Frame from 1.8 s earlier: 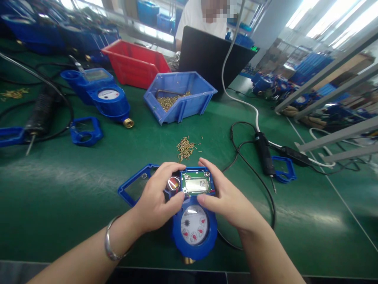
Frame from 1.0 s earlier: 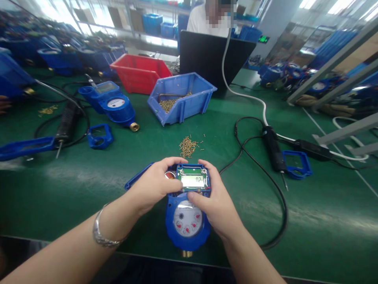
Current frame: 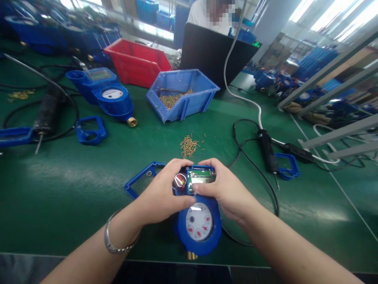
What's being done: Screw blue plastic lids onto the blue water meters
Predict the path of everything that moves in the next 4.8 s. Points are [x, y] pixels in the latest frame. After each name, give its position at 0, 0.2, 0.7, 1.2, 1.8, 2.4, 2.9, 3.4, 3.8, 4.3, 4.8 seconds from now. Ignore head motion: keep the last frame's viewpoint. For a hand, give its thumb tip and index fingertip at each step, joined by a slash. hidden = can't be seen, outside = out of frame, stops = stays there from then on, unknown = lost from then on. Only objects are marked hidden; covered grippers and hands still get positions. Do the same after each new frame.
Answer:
right hand: [195, 188]/[199, 166] [197, 189]/[198, 166] [194, 188]/[198, 166] [193, 180]/[196, 165] [194, 179]/[196, 165] [194, 186]/[195, 166] [195, 186]/[194, 166] [192, 186]/[192, 167] [238, 163]/[229, 167] [193, 208]/[197, 180] [206, 193]/[205, 178]

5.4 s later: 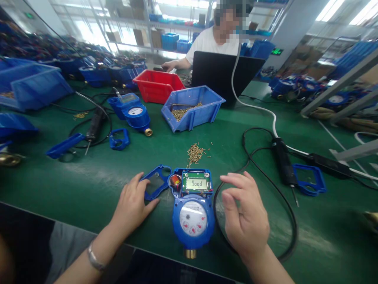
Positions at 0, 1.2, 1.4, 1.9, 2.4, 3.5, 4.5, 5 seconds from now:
blue plastic lid with window: [155, 182] [192, 183] [189, 185] [190, 184] [190, 183] [189, 182] [193, 185] [197, 182]
blue water meter without lid: hidden [317, 168] [317, 168] [317, 168] [317, 168] [317, 168] [321, 173] [243, 156]
left hand: [156, 195]/[150, 184] [193, 199]/[177, 172] [193, 199]/[177, 173] [191, 201]/[177, 174] [191, 200]/[178, 174] [189, 183]/[181, 172] [200, 186]/[187, 184] [193, 185]/[183, 173]
right hand: [223, 194]/[219, 194] [200, 197]/[194, 167] [197, 199]/[187, 171] [199, 198]/[188, 171] [198, 195]/[187, 170] [200, 159]/[192, 172] [337, 168]/[328, 167] unknown

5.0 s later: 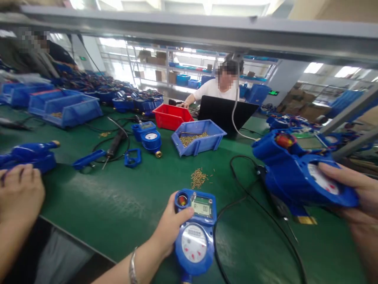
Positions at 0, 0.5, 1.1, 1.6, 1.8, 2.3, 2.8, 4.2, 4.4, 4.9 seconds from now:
blue water meter: [194, 234] [192, 223] [193, 225] [189, 233] [189, 234] [194, 219] [190, 235] [188, 230] [187, 228] [185, 224]
blue plastic lid with window: [196, 205] [194, 204] [194, 204] [191, 205] [191, 204] [190, 248] hidden hidden hidden hidden
blue water meter without lid: [239, 185] [146, 155] [135, 166] [135, 170] stops
left hand: [192, 208]/[184, 196] [188, 206]/[181, 192] [189, 206]/[180, 192] [186, 206]/[185, 197] [188, 210]/[188, 203] [178, 231]/[176, 187] [180, 214]/[191, 228] [184, 226]/[190, 227] [180, 223]/[186, 226] [177, 221]/[179, 225]

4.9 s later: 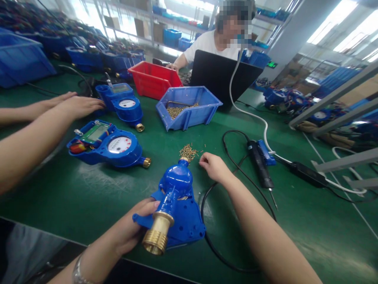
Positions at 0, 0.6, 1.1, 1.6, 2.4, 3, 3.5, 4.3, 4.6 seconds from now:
blue water meter: [174, 204] [174, 204] [176, 203] [175, 200] [174, 202] [176, 202] [181, 204] [185, 207] [185, 208]
black electric screwdriver: [260, 165] [260, 165] [260, 165] [260, 165] [260, 161] [310, 156] [289, 163] [250, 165] [253, 163]
left hand: [165, 203]/[168, 205] [165, 204]/[170, 204] [165, 202]/[168, 205] [165, 201]/[171, 200] [167, 203]/[169, 205] [170, 208]/[171, 205] [172, 201]/[178, 203] [180, 204]/[182, 197] [180, 203]/[182, 195]
right hand: [200, 166]/[200, 167] [189, 206]/[193, 202] [203, 151]/[203, 151] [205, 223]/[209, 226] [255, 156]/[259, 153] [292, 161]/[325, 144] [254, 167]/[283, 135] [216, 170]/[228, 156] [216, 170]/[227, 157]

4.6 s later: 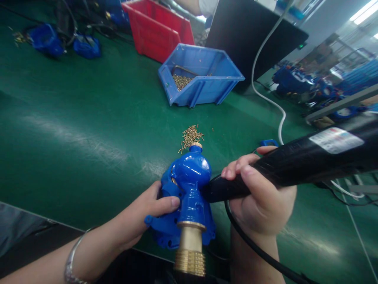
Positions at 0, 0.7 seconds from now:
black electric screwdriver: [295, 163] [350, 274]
left hand: [183, 198]/[183, 184] [183, 203]/[189, 194]

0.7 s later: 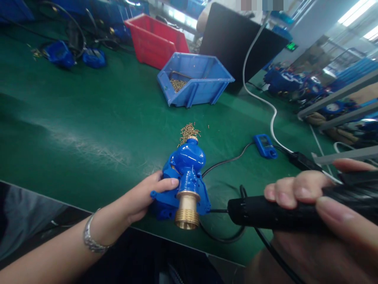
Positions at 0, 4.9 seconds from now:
blue water meter: [185, 182] [201, 195]
left hand: [182, 181]/[187, 179] [182, 215]/[183, 223]

